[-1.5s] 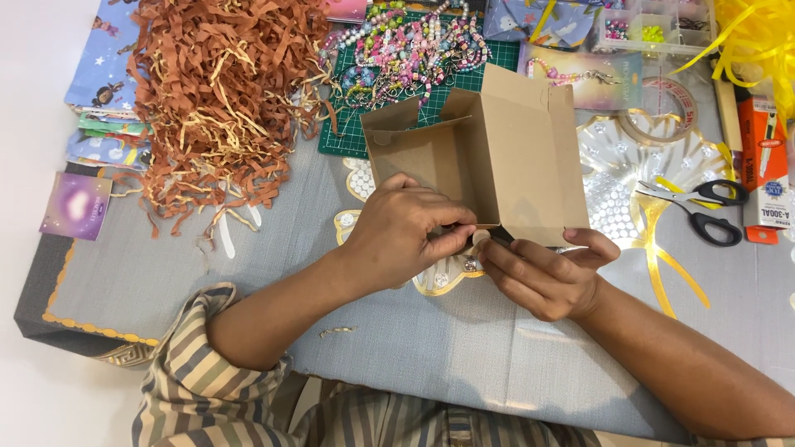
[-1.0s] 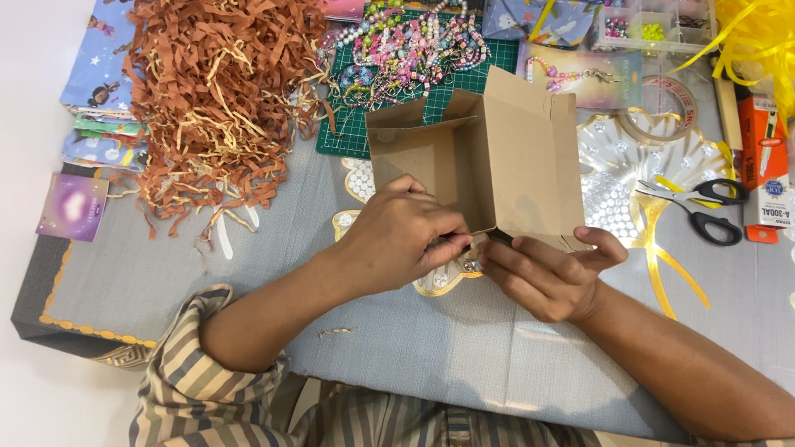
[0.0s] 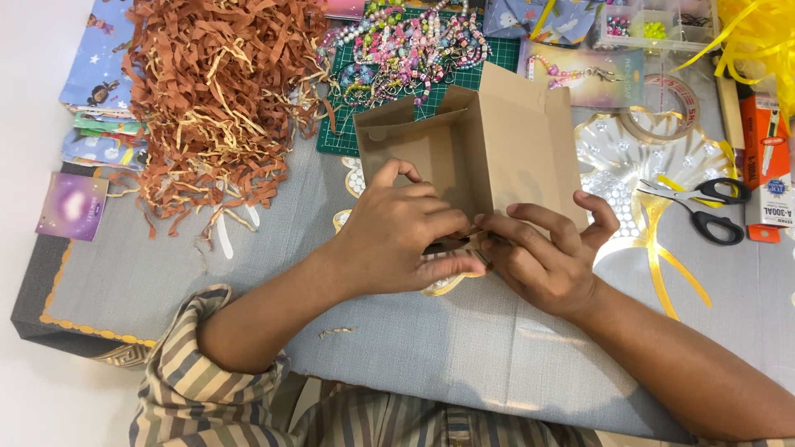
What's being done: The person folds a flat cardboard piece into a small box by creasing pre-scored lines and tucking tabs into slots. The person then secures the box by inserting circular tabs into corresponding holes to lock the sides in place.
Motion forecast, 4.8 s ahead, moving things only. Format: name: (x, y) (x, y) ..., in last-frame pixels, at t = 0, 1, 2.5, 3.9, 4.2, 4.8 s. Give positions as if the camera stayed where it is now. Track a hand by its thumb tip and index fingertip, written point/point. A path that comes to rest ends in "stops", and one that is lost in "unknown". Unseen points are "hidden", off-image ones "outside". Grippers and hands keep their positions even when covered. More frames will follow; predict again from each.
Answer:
brown cardboard box: (472, 159) (472, 155) (502, 136) (499, 134) stops
left hand: (480, 257)/(459, 233) (462, 239)/(462, 228) (398, 212)/(420, 193) (437, 223)/(441, 226) stops
right hand: (484, 235)/(497, 251) (488, 232)/(494, 227) (479, 230)/(479, 219) (469, 235)/(472, 253) (471, 239)/(474, 257) (470, 227)/(464, 238)

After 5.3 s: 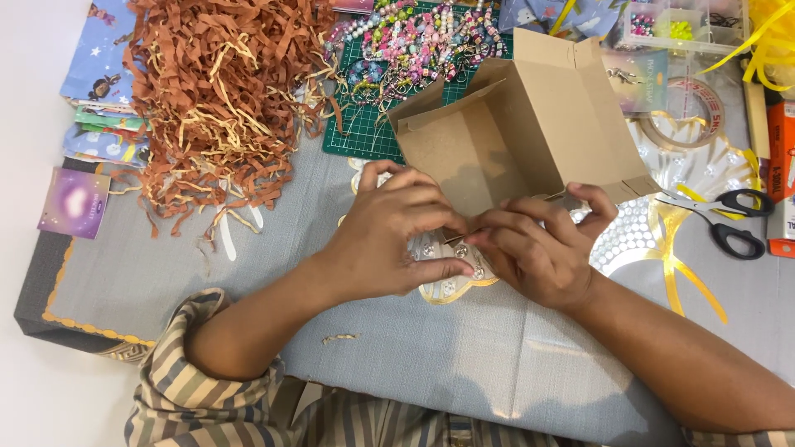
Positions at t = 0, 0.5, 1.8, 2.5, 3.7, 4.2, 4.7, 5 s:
brown cardboard box: (517, 134) (514, 136) (502, 222) (471, 166) (417, 132) (434, 149) (440, 138) (444, 130)
left hand: (471, 263)/(460, 235) (469, 233)/(443, 236) (372, 224)/(437, 203) (412, 252)/(462, 206) (426, 196)/(450, 169) (457, 231)/(472, 193) (424, 201)/(426, 194) (415, 182)/(413, 179)
right hand: (480, 235)/(482, 236) (479, 232)/(472, 233) (579, 183)/(586, 193) (543, 174)/(547, 144) (503, 198)/(502, 190) (474, 225)/(483, 219) (521, 217)/(520, 222) (534, 204)/(529, 215)

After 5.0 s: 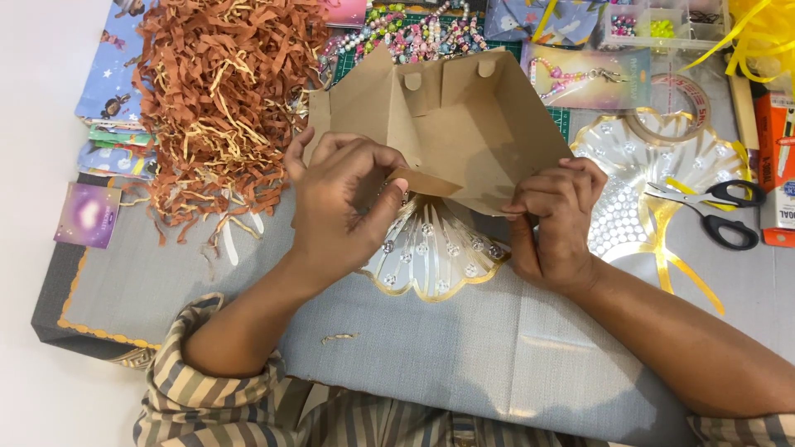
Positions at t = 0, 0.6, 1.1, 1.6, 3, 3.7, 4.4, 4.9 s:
brown cardboard box: (429, 130) (418, 144) (393, 133) (392, 143) (380, 129) (377, 152) stops
left hand: (402, 181)/(400, 178) (453, 208)/(452, 203) (403, 207)/(444, 207) (416, 231)/(444, 246) (396, 195)/(401, 181) (455, 233)/(444, 211) (442, 228)/(464, 215) (444, 229)/(465, 215)
right hand: (520, 199)/(515, 210) (479, 215)/(481, 212) (518, 180)/(530, 155) (530, 172)/(531, 157) (474, 212)/(473, 214) (479, 225)/(477, 231) (467, 221)/(500, 254) (468, 229)/(478, 244)

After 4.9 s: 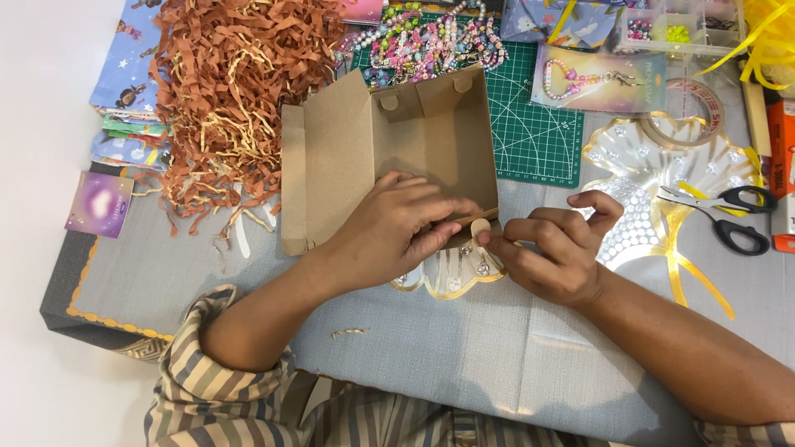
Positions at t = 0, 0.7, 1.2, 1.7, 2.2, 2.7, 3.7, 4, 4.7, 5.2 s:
brown cardboard box: (390, 151) (389, 155) (390, 155) (419, 138) (424, 138) (420, 135) (435, 155) (435, 155) (445, 165) (437, 153)
left hand: (458, 226)/(479, 213) (452, 231)/(485, 214) (465, 256)/(477, 231) (445, 224)/(440, 184) (415, 209)/(416, 194) (433, 203)/(433, 199) (459, 224)/(458, 221) (459, 224)/(457, 222) (462, 263)/(469, 234) (454, 243)/(459, 217)
right hand: (481, 227)/(492, 243) (489, 232)/(494, 243) (491, 231)/(498, 241) (536, 185)/(528, 188) (549, 172)/(533, 169) (506, 194)/(499, 186) (471, 245)/(495, 246) (477, 247)/(495, 254) (474, 260)/(500, 274) (472, 237)/(486, 237)

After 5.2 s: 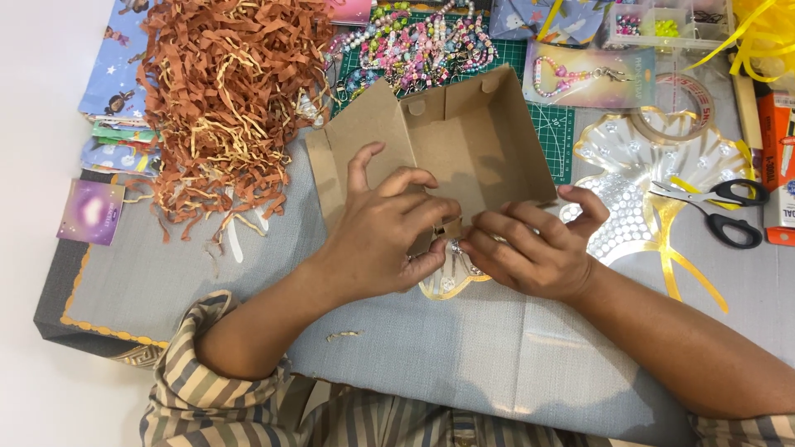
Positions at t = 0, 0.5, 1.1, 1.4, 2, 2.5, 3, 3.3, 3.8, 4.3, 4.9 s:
brown cardboard box: (429, 151) (430, 150) (483, 205) (478, 148) (468, 124) (468, 174) (471, 173) (467, 180) (467, 202) stops
left hand: (448, 242)/(452, 216) (456, 234)/(450, 227) (455, 260)/(457, 259) (403, 169)/(422, 161) (356, 97)/(381, 87) (392, 141)/(400, 146) (386, 145)/(389, 160) (399, 152)/(402, 168) (388, 139)/(398, 140) (410, 164)/(409, 177) (416, 174)/(405, 198)
right hand: (465, 235)/(479, 235) (474, 225)/(476, 225) (660, 101)/(597, 95) (586, 135)/(563, 136) (557, 131)/(542, 94) (563, 159)/(520, 147) (586, 159)/(517, 160) (541, 175)/(524, 184) (521, 183)/(516, 193) (541, 181)/(539, 205) (531, 181)/(536, 203)

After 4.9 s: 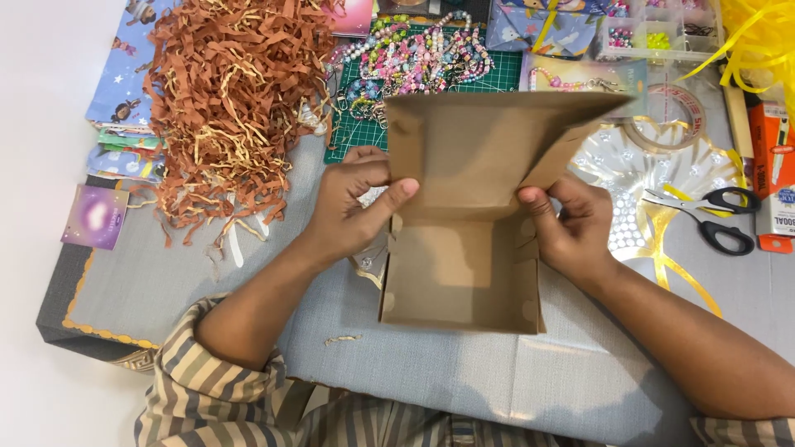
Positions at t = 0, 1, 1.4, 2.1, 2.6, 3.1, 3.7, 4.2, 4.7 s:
brown cardboard box: (470, 209) (455, 269) (455, 281) (454, 285) (459, 253) (475, 152) (476, 175) (470, 170) (482, 186)
left hand: (414, 182)/(404, 205) (391, 179)/(409, 175) (391, 194)/(412, 179) (393, 190)/(378, 139) (380, 160)/(360, 123) (381, 68)/(399, 42) (368, 127)/(390, 106) (384, 120)/(374, 109) (410, 153)/(407, 158)
right hand: (527, 189)/(533, 211) (556, 193)/(555, 200) (569, 207)/(573, 209) (569, 244)/(597, 160) (566, 167)/(630, 120) (603, 74)/(640, 30) (594, 120)/(576, 115) (570, 110)/(613, 73) (441, 231)/(456, 187)

